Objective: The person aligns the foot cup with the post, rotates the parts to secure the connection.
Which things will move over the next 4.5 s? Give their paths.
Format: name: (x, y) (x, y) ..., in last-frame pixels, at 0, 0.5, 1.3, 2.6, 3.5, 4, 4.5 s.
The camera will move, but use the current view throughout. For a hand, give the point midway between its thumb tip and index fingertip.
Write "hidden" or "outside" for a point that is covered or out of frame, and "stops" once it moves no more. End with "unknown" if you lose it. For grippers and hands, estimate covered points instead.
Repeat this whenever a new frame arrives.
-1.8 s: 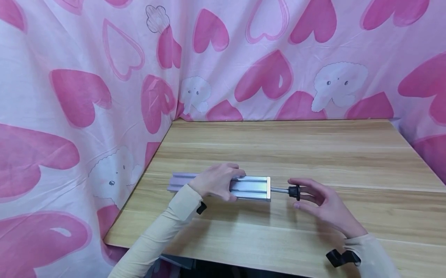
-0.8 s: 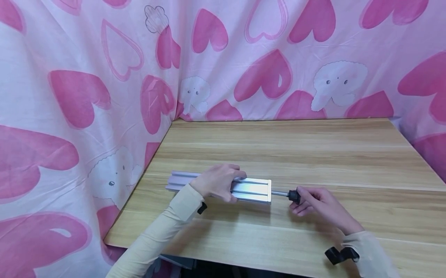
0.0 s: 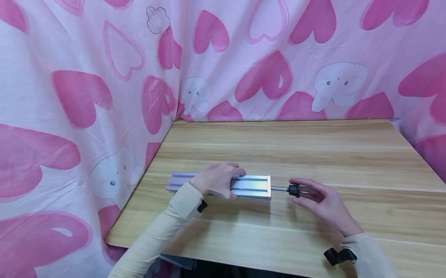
silver aluminum profile post: (220, 185) (221, 186) (222, 181) (224, 178) stops
black foot cup with threaded stem: (290, 190) (291, 192) (290, 185) (292, 182) (291, 177) stops
left hand: (242, 188) (244, 189) (244, 184) (246, 180) stops
right hand: (295, 191) (297, 192) (296, 184) (298, 181) (300, 177) (298, 176) (296, 173)

